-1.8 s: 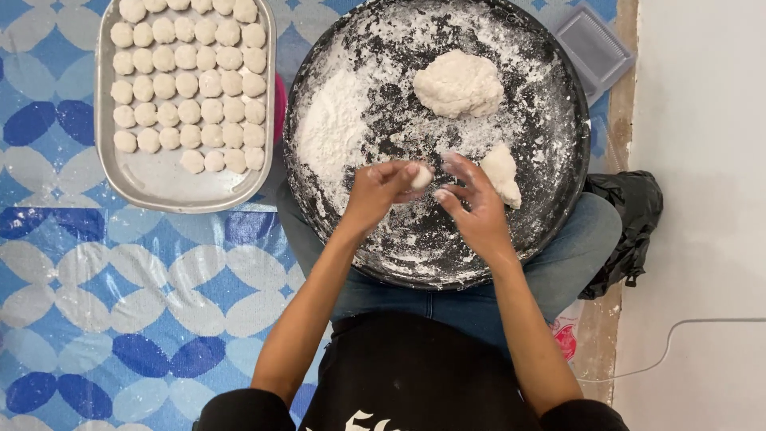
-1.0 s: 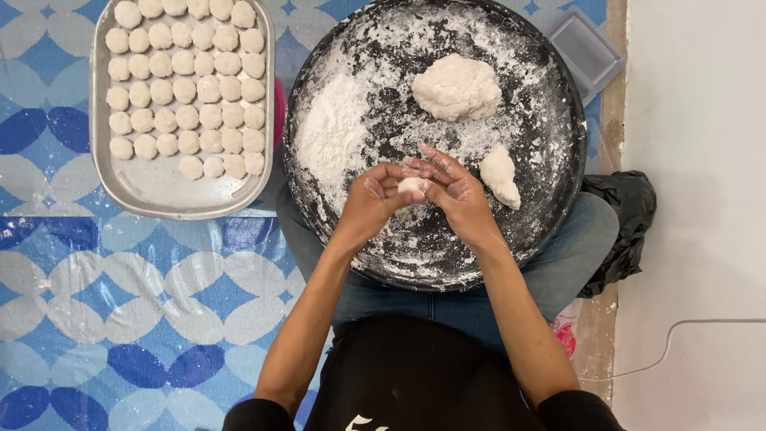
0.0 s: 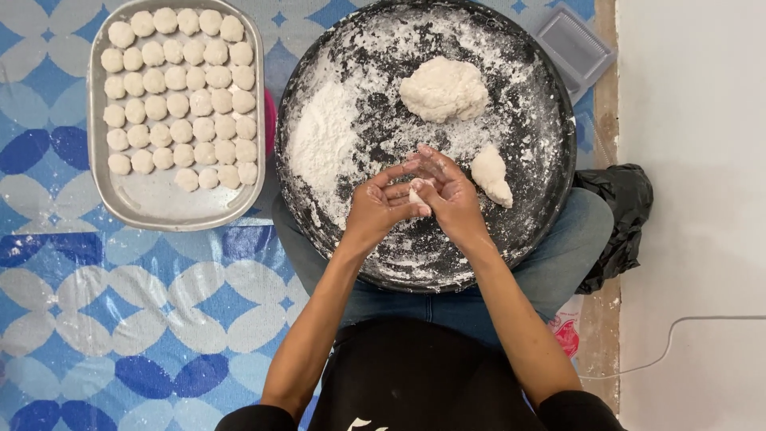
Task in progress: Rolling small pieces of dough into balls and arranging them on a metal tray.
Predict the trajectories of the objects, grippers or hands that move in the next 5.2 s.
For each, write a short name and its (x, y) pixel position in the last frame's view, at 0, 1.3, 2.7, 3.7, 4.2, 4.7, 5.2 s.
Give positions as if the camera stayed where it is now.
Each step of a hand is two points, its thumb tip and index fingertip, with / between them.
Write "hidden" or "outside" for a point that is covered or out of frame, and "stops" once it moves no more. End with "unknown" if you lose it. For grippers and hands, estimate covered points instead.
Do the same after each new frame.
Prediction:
small dough ball: (419, 198) (425, 178) (401, 173) (400, 172) (404, 169) (403, 173) (405, 181)
left hand: (426, 211)/(413, 164) (426, 191)/(404, 158) (408, 179)/(386, 152) (394, 168)/(379, 157) (404, 177)/(391, 159) (405, 180)/(391, 155) (408, 187)/(366, 135)
right hand: (413, 184)/(417, 148) (430, 177)/(436, 154) (412, 159)/(415, 140) (408, 175)/(414, 162) (416, 177)/(421, 167) (446, 158)/(440, 153) (405, 185)/(408, 169)

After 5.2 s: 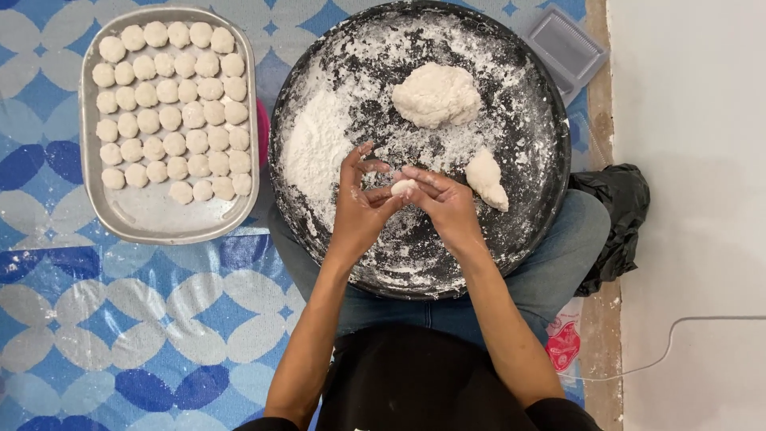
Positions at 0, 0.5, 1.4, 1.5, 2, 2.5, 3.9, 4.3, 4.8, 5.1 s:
small dough ball: (403, 188) (394, 176) (381, 176) (379, 177) (366, 178) (263, 183) (151, 210) (159, 207) stops
left hand: (407, 194)/(364, 142) (394, 183)/(371, 154) (380, 182)/(368, 163) (377, 182)/(369, 166) (369, 187)/(353, 166) (258, 189)/(252, 183) (143, 212)/(152, 204) (169, 216)/(156, 200) stops
right hand: (404, 192)/(407, 176) (407, 173)/(413, 163) (406, 173)/(403, 161) (410, 178)/(407, 155) (380, 177)/(382, 170) (280, 177)/(280, 170) (205, 229)/(189, 215) (206, 228)/(191, 211) (194, 219)/(177, 206) (193, 218)/(172, 206)

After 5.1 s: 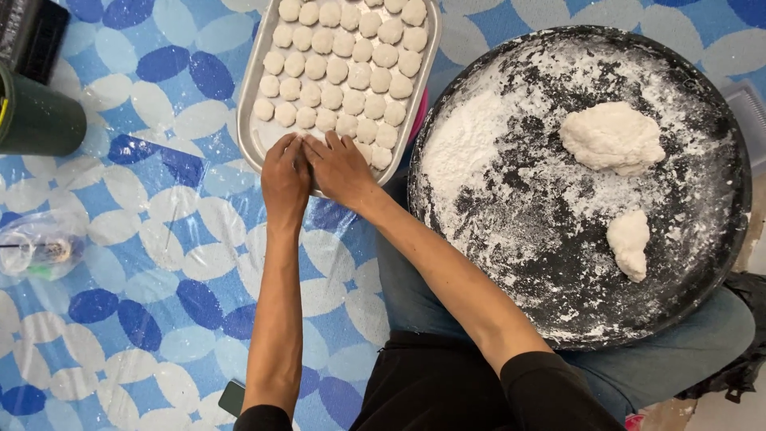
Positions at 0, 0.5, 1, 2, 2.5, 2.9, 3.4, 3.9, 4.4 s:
elongated dough piece: (628, 243) (628, 243) (628, 243) (628, 243) (628, 243) (628, 243) (617, 249) (612, 269) (605, 271)
left hand: (303, 152)/(301, 138) (293, 153)/(272, 124) (290, 149)/(293, 136) (297, 148)/(296, 138) (294, 139)/(293, 128) (380, 155)/(381, 149) (525, 213)/(533, 202) (596, 276)/(626, 257) (599, 285)/(609, 273)
right hand: (316, 161)/(303, 143) (319, 161)/(308, 146) (320, 158)/(310, 145) (323, 161)/(311, 146) (348, 151)/(341, 133) (540, 195)/(527, 173) (617, 281)/(636, 264) (607, 287)/(648, 254) (613, 287)/(626, 274)

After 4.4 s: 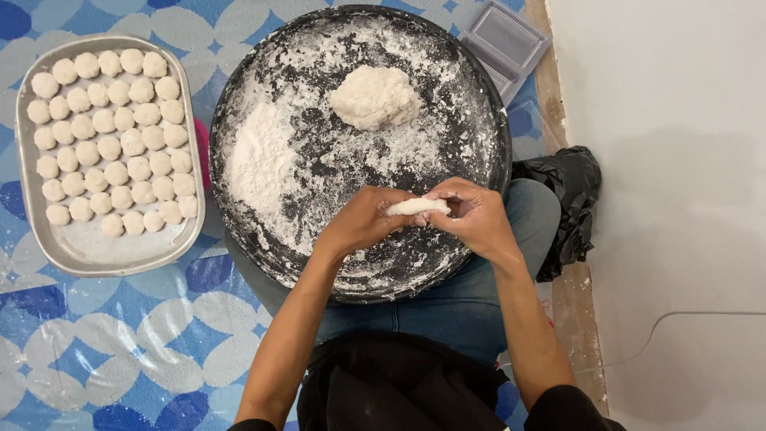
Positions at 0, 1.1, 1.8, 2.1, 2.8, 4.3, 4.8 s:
elongated dough piece: (416, 207) (408, 213) (413, 200) (429, 197) (442, 185) stops
small dough ball: hidden hidden (487, 203) (441, 183) hidden (347, 193) (344, 189)
left hand: (416, 222)/(422, 207) (407, 207)/(418, 215) (394, 165)/(408, 155) (431, 166)/(441, 151) (360, 179)/(376, 159) (349, 235)/(333, 185) (336, 220)/(342, 178)
right hand: (426, 217)/(431, 201) (436, 213)/(432, 199) (493, 210)/(493, 189) (462, 211)/(468, 146) (373, 223)/(364, 184) (358, 199)/(347, 179) (359, 216)/(341, 191)

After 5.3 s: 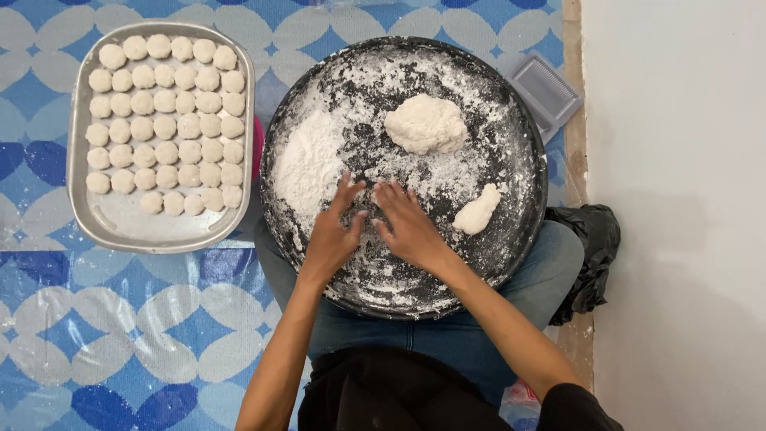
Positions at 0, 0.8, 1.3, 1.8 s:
small dough ball: (382, 199) (380, 205) (378, 215) (363, 211)
left hand: (365, 215)/(359, 174) (363, 209)/(362, 175) (341, 181)/(359, 173) (337, 173)/(371, 171)
right hand: (375, 219)/(375, 185) (384, 231)/(378, 196) (375, 227)/(371, 198) (368, 240)/(372, 184)

